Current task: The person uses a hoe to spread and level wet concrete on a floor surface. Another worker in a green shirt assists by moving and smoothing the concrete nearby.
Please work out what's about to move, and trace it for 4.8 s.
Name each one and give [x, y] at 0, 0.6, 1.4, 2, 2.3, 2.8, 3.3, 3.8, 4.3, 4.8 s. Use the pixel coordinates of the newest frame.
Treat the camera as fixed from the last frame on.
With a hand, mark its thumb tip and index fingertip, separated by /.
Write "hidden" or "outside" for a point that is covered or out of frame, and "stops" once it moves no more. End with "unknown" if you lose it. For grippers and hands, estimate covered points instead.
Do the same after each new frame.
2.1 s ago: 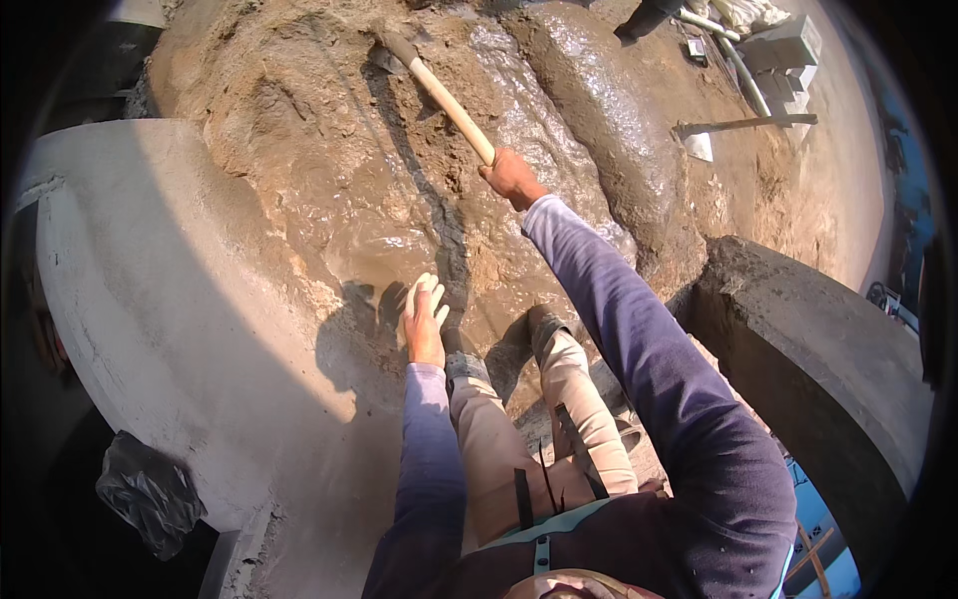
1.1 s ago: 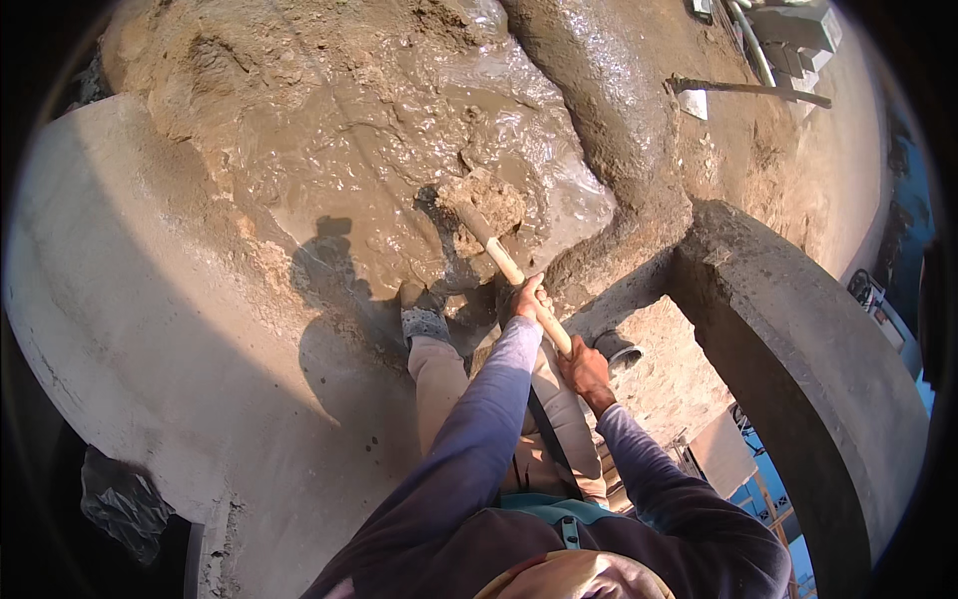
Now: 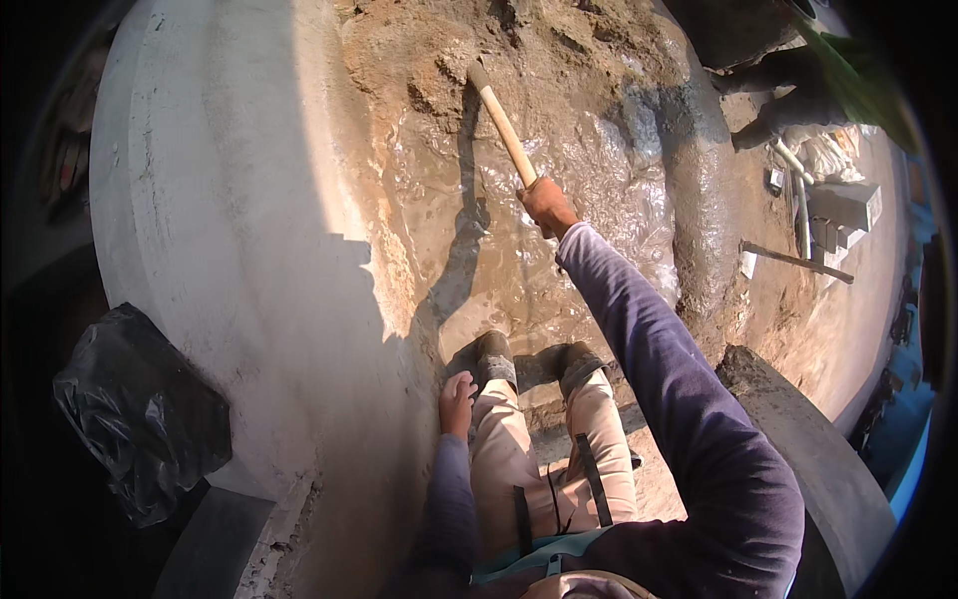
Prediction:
hoe with light wooden handle: [504, 129] [528, 327] outside [453, 162] [478, 265] [448, 154] [434, 169] [451, 289] [464, 108] [487, 209]
left hand: [463, 375]/[466, 372] [552, 330]/[557, 339] [431, 326]/[435, 314] [461, 321]/[471, 314] [471, 265]/[493, 264] [451, 236]/[450, 225] [437, 318]/[450, 317] [485, 318]/[492, 321] [465, 346]/[461, 338] [496, 279]/[499, 285]
right hand: [518, 194]/[531, 197] [575, 418]/[591, 406] [410, 60]/[428, 55] [467, 227]/[481, 221] [524, 356]/[538, 342] [470, 267]/[482, 255] [441, 236]/[448, 230] [499, 394]/[510, 376] [473, 173]/[484, 170] [509, 279]/[526, 274]

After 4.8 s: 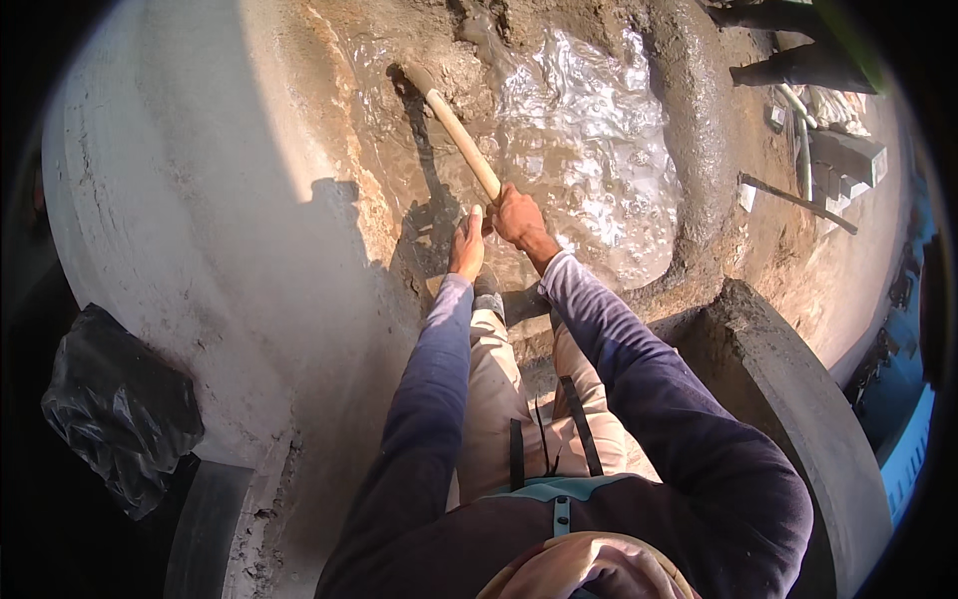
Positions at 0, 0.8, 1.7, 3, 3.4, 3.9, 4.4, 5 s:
hoe with light wooden handle: [460, 136] [466, 91] [568, 111] outside outside [493, 114] [543, 172] [616, 28]
left hand: [473, 208]/[479, 214] [521, 152]/[496, 128] [545, 217]/[546, 220] [466, 313]/[467, 309] [463, 283]/[468, 278] [505, 232]/[514, 231] [580, 226]/[576, 236] [486, 290]/[482, 286]
right hand: [488, 207]/[506, 201] [531, 210]/[547, 199] [585, 193]/[595, 200] outside [486, 45]/[507, 50] [527, 186]/[544, 177] [559, 298]/[574, 292] [610, 74]/[617, 86]

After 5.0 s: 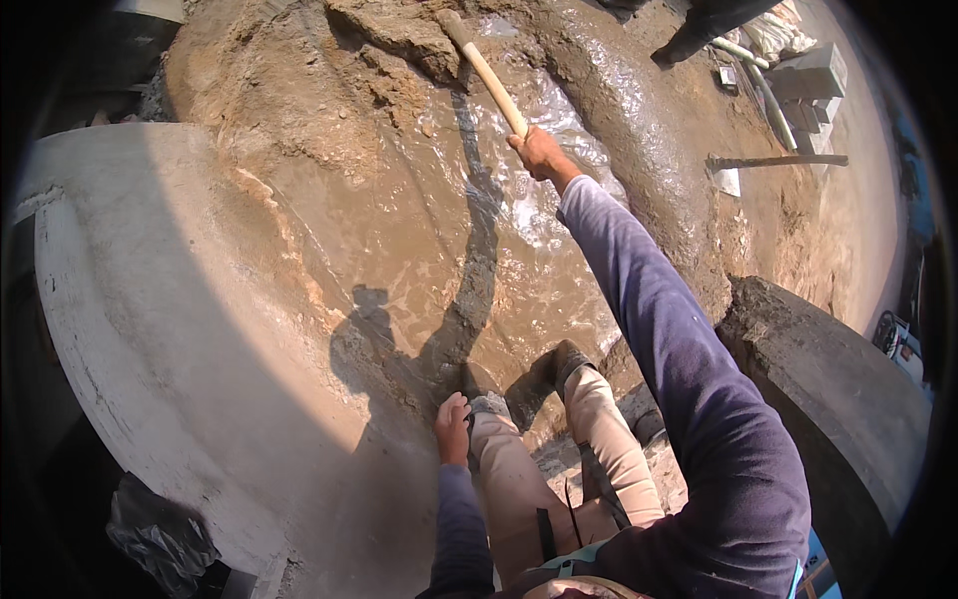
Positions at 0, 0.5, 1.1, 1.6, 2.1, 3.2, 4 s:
hoe with light wooden handle: [491, 82] [548, 159] [604, 298] [621, 305] [626, 316] [705, 327] [737, 325]
left hand: [456, 401]/[458, 394] [543, 319]/[545, 311] [545, 388]/[549, 385] [496, 417]/[502, 414] [484, 422]/[491, 418] [484, 416]/[490, 412] [459, 393]/[458, 379]
right hand: [505, 136]/[521, 143] [570, 233]/[577, 236] [647, 353]/[654, 342] [662, 333]/[667, 325] [670, 351]/[673, 346] [667, 417]/[679, 413] [739, 364]/[740, 361]

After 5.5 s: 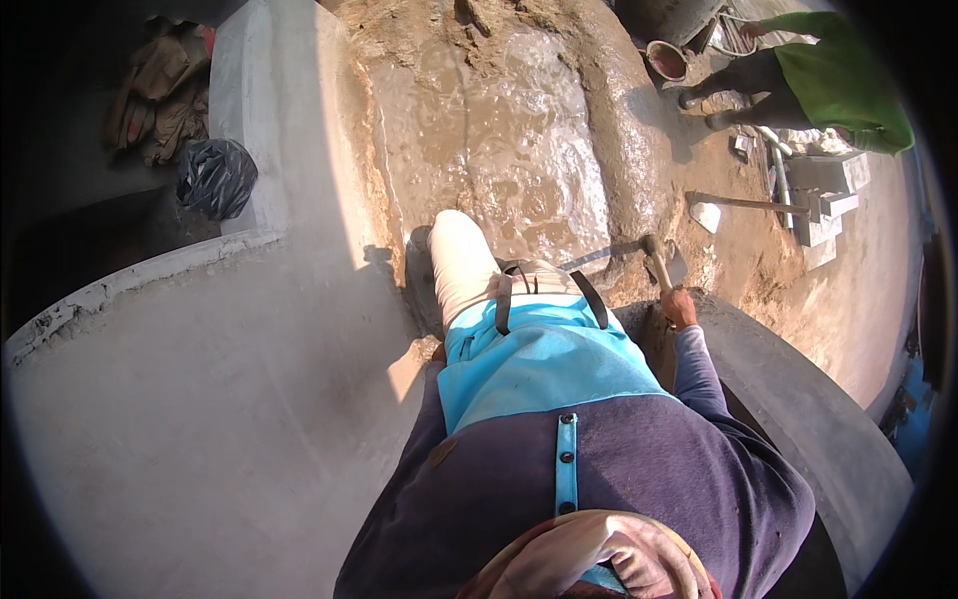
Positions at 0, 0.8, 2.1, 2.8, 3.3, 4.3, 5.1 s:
hoe with light wooden handle: [660, 270] [665, 270] [582, 45] [483, 38] [497, 105] outside [451, 15]
left hand: [450, 335]/[449, 333] [435, 286]/[434, 284] [423, 151]/[430, 148] [385, 162]/[390, 170] [480, 130]/[486, 144] [439, 29]/[437, 28] [416, 125]/[423, 133]
right hand: [668, 288]/[675, 298] [670, 292]/[677, 300] [583, 91]/[586, 105] [475, 69]/[485, 82] [502, 139]/[515, 153] [449, 36]/[465, 39] [450, 42]/[465, 50]

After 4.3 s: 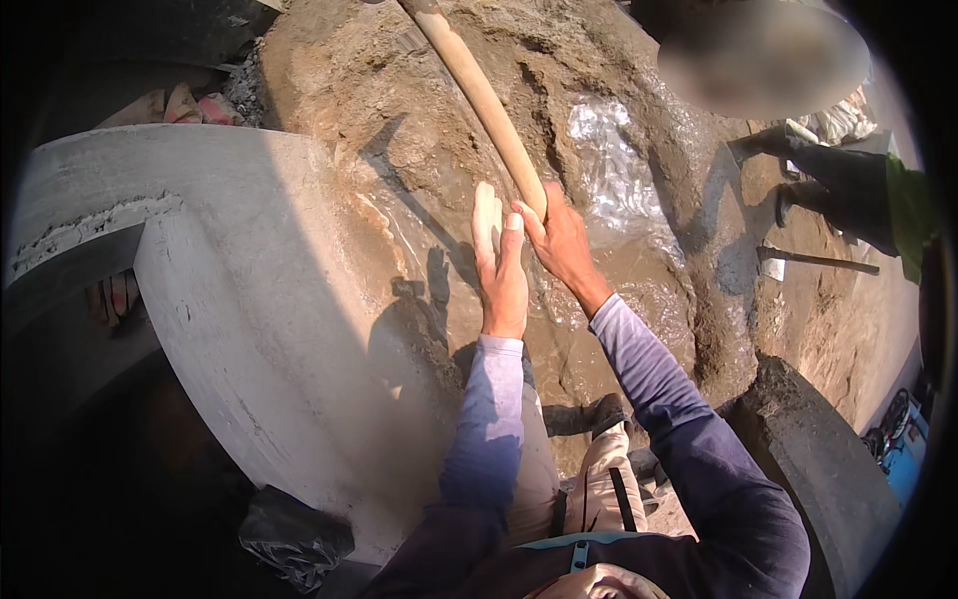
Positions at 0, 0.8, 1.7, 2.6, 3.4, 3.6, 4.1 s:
hoe with light wooden handle: [472, 82] [468, 116] [599, 385] [416, 111] [557, 314] [594, 373] [431, 213]
left hand: [511, 227]/[492, 201] [486, 325]/[492, 322] [623, 391]/[621, 401] [473, 360]/[479, 356] [565, 304]/[569, 316] [608, 366]/[605, 379] [468, 272]/[460, 256]
right hand: [514, 209]/[536, 200] [486, 168]/[506, 170] [628, 462]/[641, 458] [433, 160]/[455, 157] [596, 388]/[609, 381] [629, 443]/[638, 432] [502, 314]/[518, 298]

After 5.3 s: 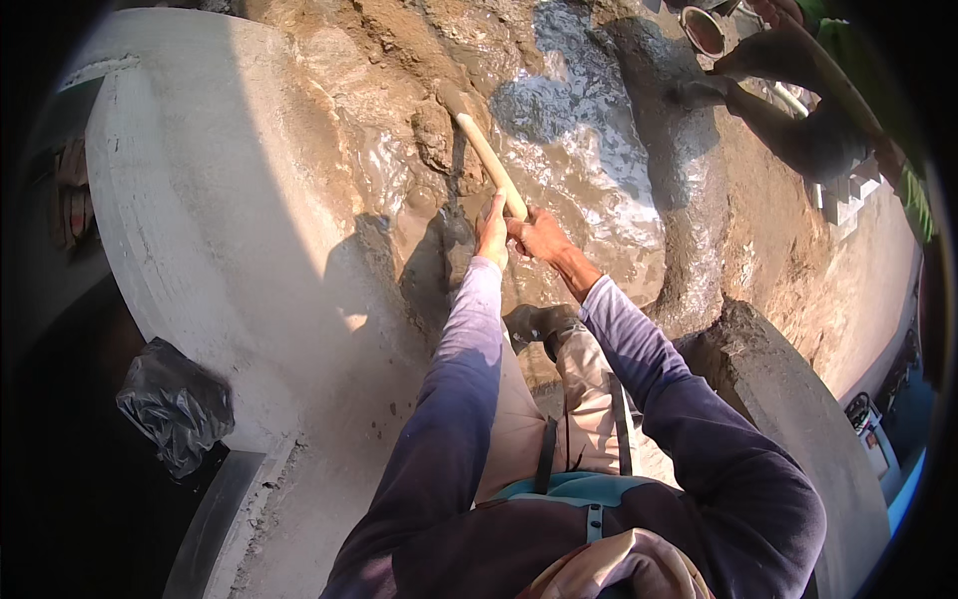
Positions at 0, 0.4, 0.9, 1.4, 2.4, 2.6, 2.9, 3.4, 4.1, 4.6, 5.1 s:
hoe with light wooden handle: [482, 148] [563, 280] outside [432, 94] outside [422, 17] [424, 66] [500, 225] outside [480, 53] [587, 173]
left hand: [501, 192]/[512, 194] [585, 279]/[583, 294] [422, 214]/[421, 205] [444, 252]/[455, 254] [448, 278]/[451, 270] [454, 311]/[456, 305] [448, 275]/[456, 272] [507, 228]/[520, 239] [434, 242]/[442, 239] [446, 241]/[459, 242] [583, 210]/[592, 218]
right hand: [512, 220]/[521, 226] [613, 375]/[625, 365] [365, 56]/[387, 61] [441, 152]/[461, 164] [370, 3]/[398, 7] [420, 49]/[440, 60] [451, 108]/[479, 112] [523, 303]/[545, 299] outside [502, 105]/[517, 124] [597, 251]/[599, 255]

